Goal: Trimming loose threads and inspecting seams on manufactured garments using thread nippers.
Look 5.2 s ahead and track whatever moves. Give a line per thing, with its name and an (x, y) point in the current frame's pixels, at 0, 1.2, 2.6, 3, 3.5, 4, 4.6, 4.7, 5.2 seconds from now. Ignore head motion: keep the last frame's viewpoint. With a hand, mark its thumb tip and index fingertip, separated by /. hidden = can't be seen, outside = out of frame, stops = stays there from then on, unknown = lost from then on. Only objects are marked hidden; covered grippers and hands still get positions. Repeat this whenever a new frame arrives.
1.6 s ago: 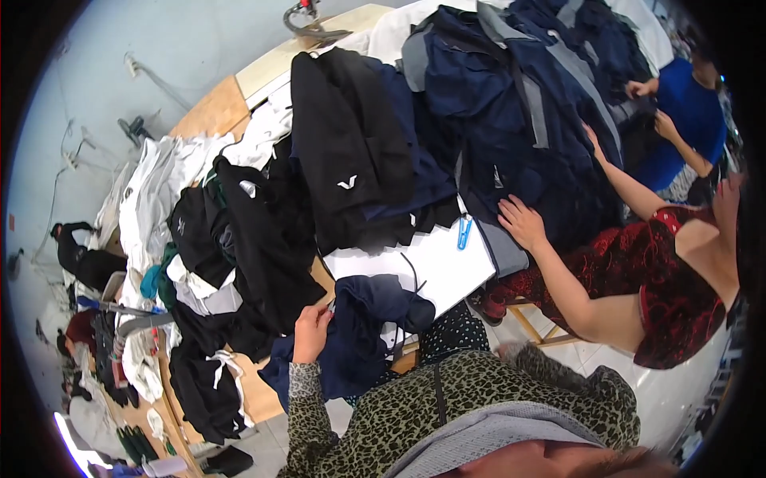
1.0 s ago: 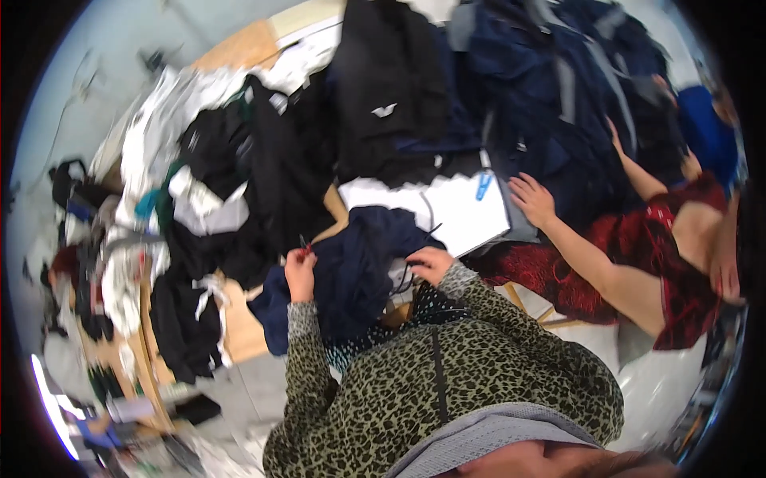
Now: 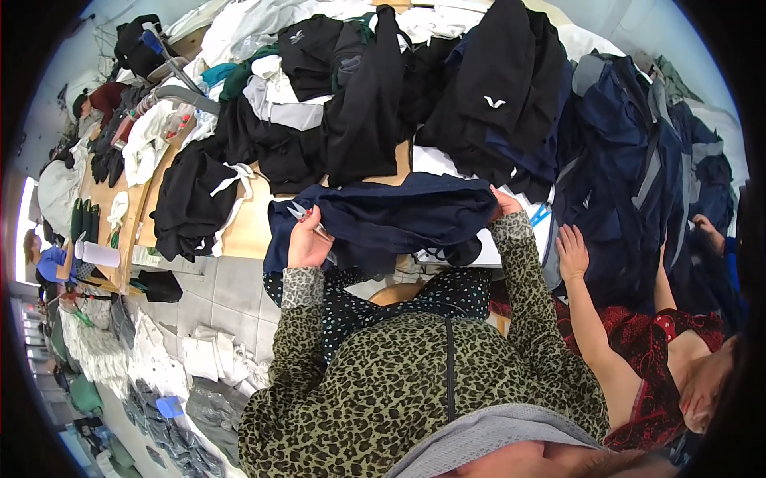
navy blue pants: (383, 221) (393, 203) (375, 202) (388, 209) (388, 217) (380, 218) (379, 219) (378, 218) (395, 212)
red-handled metal thread nippers: (306, 217) hidden (269, 204) (279, 203) (291, 202) (264, 213) (263, 219) (274, 216) hidden
left hand: (315, 205)/(322, 202) (358, 185)/(355, 175) (281, 198)/(291, 187) (274, 183)/(292, 181) (310, 200)/(318, 197) (278, 205)/(287, 202) (281, 214)/(281, 212) (295, 213)/(296, 213) (404, 178)/(409, 184)
right hand: (492, 184)/(477, 184) (470, 135)/(465, 134) (497, 157)/(485, 153) (518, 178)/(508, 179) (493, 204)/(490, 211) (513, 193)/(506, 197) (513, 197)/(508, 194) (484, 200)/(478, 199) (466, 178)/(471, 191)

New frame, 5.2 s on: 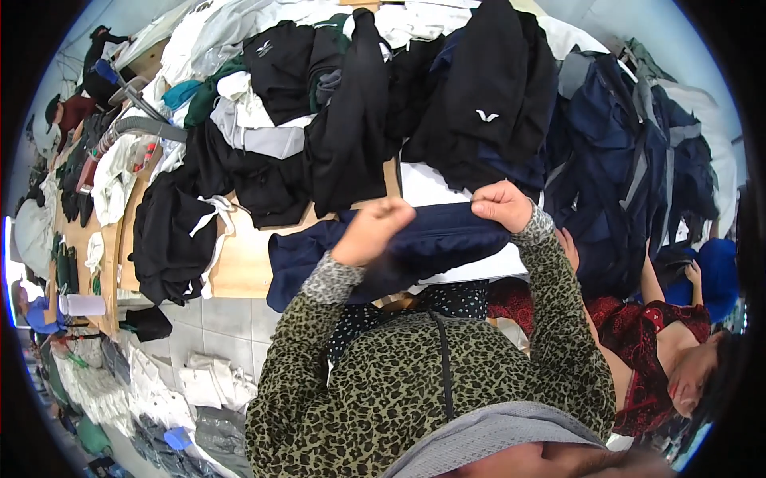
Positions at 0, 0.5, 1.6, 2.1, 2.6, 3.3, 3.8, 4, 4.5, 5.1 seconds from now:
navy blue pants: (405, 251) (407, 246) (405, 261) (415, 255) (411, 254) (418, 264) (388, 249) (382, 253) (403, 255) (405, 256)
red-handled metal thread nippers: hidden hidden (410, 208) (320, 205) (304, 213) (320, 212) (332, 211) (309, 215) (294, 237) (293, 234)
left hand: (407, 211)/(412, 216) (339, 196)/(337, 197) (431, 212)/(436, 196) (348, 197)/(347, 186) (331, 202)/(331, 192) (411, 237)/(417, 218) (357, 216)/(364, 189) (337, 221)/(338, 185) (316, 228)/(314, 206) (312, 225)/(309, 205)
right hand: (472, 208)/(476, 219) (514, 189)/(482, 203) (425, 236)/(417, 222) (481, 267)/(468, 257) (476, 261)/(466, 247) (420, 252)/(414, 227) (393, 291)/(392, 264) (403, 300)/(381, 280) (487, 206)/(463, 231) (493, 207)/(456, 238)

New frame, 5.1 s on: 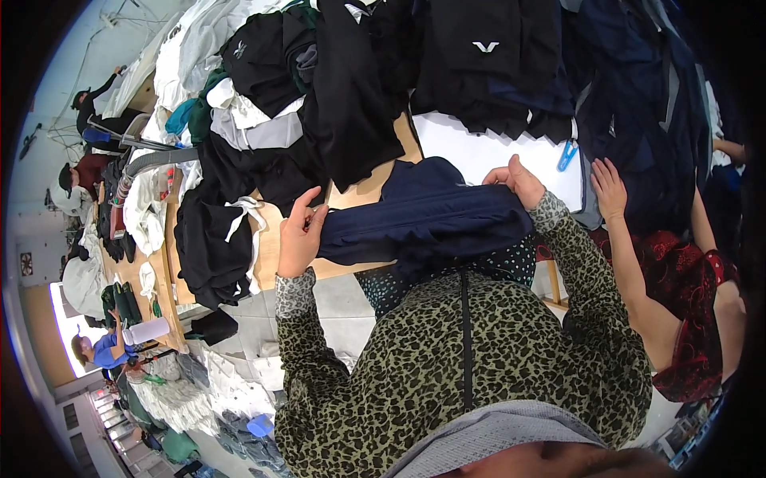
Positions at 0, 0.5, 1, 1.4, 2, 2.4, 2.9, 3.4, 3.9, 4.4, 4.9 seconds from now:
navy blue pants: (426, 221) (424, 221) (437, 214) (434, 218) (426, 193) (428, 190) (440, 187) (435, 190) (432, 198) (425, 217) (427, 240)
red-handled metal thread nippers: (308, 222) (337, 242) (364, 259) (355, 267) (377, 240) (392, 222) (399, 192) (348, 199) (353, 204) (372, 174) (385, 191)
left hand: (325, 209)/(317, 189) (333, 221)/(325, 206) (376, 259)/(365, 252) (362, 257)/(354, 253) (362, 137)/(360, 131) (391, 202)/(402, 193) (388, 164)/(385, 171) (343, 179)/(332, 184) (349, 181)/(337, 187) (403, 188)/(411, 163) (411, 220)/(429, 186)
right hand: (514, 150)/(482, 190) (487, 228)/(480, 207) (502, 230)/(507, 223) (504, 237)/(511, 224) (514, 151)/(476, 134) (491, 117)/(451, 101) (533, 140)/(485, 121) (544, 134)/(522, 122) (541, 143)/(521, 134) (492, 181)/(477, 174) (461, 200)/(445, 186)

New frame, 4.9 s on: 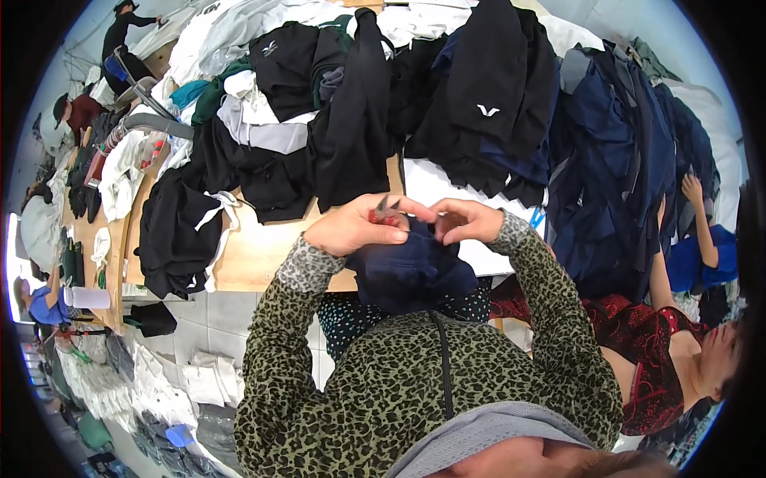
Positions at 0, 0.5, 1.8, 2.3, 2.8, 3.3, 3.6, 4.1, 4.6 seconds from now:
navy blue pants: (409, 269) (432, 260) (408, 224) (424, 233) (415, 238) (415, 237) (419, 241) (425, 245) (443, 255)
red-handled metal thread nippers: (387, 213) (363, 213) (275, 187) (286, 228) (296, 260) (308, 265) (317, 262) (336, 257) (357, 251)
left hand: (405, 243)/(426, 218) (387, 229)/(391, 194) (292, 194)/(290, 167) (276, 252)/(285, 235) (286, 253)/(297, 236) (301, 255)/(307, 237) (342, 262)/(345, 250) (465, 235)/(493, 236) (376, 251)/(390, 244)
right hand: (445, 240)/(432, 226) (504, 207)/(496, 228) (520, 201)/(529, 180) (538, 226)/(551, 218) (525, 231)/(550, 220) (536, 240)/(545, 224) (493, 251)/(488, 243) (429, 273)/(435, 229) (540, 243)/(533, 234)

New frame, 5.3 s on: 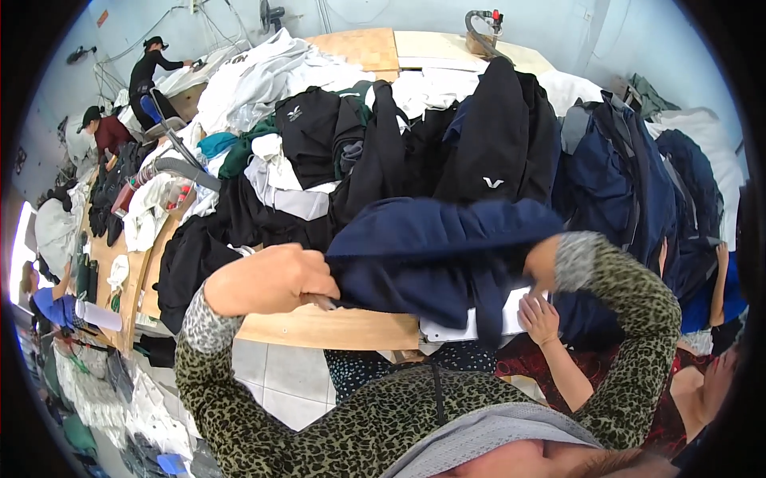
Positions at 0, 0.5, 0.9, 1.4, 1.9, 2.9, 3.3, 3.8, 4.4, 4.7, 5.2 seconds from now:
navy blue pants: (433, 253) (415, 271) (423, 198) (498, 213) (439, 272) (454, 266) (465, 260) (435, 280) (428, 279) stops
red-handled metal thread nippers: (321, 301) (367, 303) (401, 304) (438, 303) hidden hidden (423, 250) (363, 229) (412, 250) (430, 258) (460, 270)
left hand: (314, 292)/(327, 287) (261, 241)/(263, 222) (280, 97)/(283, 89) (443, 305)/(428, 240) (393, 308)/(389, 304) (418, 299)/(415, 295) (455, 256)/(453, 257) (378, 210)/(384, 200) (421, 290)/(416, 278) (421, 326)/(418, 320) (457, 274)/(457, 254)
right hand: (532, 294)/(532, 280) (571, 277)/(567, 244) (566, 156)/(567, 138) (508, 19)/(501, 45) (464, 272)/(471, 270) (564, 184)/(554, 183) (554, 176)/(553, 169) (484, 250)/(471, 247) (446, 267)/(458, 256) (454, 263)/(456, 261) (529, 265)/(522, 257)

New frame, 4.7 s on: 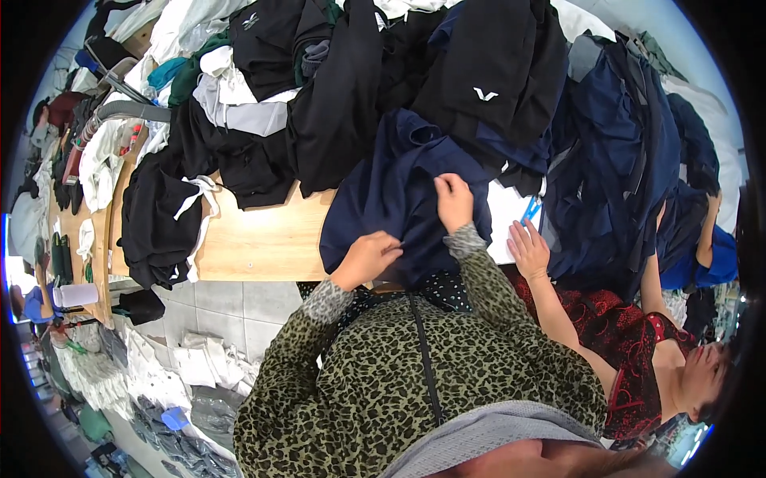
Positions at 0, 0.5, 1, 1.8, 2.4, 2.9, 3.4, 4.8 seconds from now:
navy blue pants: (405, 201) (407, 199) (432, 207) (425, 209) (424, 215) (400, 190) stops
red-handled metal thread nippers: (410, 175) (444, 191) (350, 173) (354, 183) (421, 152) (420, 202) (415, 189) (432, 200)
left hand: (399, 251)/(396, 245) (441, 194)/(442, 172) (367, 184)/(367, 181) (366, 173)/(369, 172) (444, 165)/(445, 161) (445, 214)/(446, 209) (443, 207)/(440, 195) (459, 209)/(456, 200)
right hand: (437, 180)/(439, 178) (526, 194)/(519, 184) (543, 200)/(538, 187) (539, 198)/(524, 189) (473, 201)/(466, 184) (475, 223)/(484, 192) (463, 238)/(472, 206) (468, 235)/(491, 206)

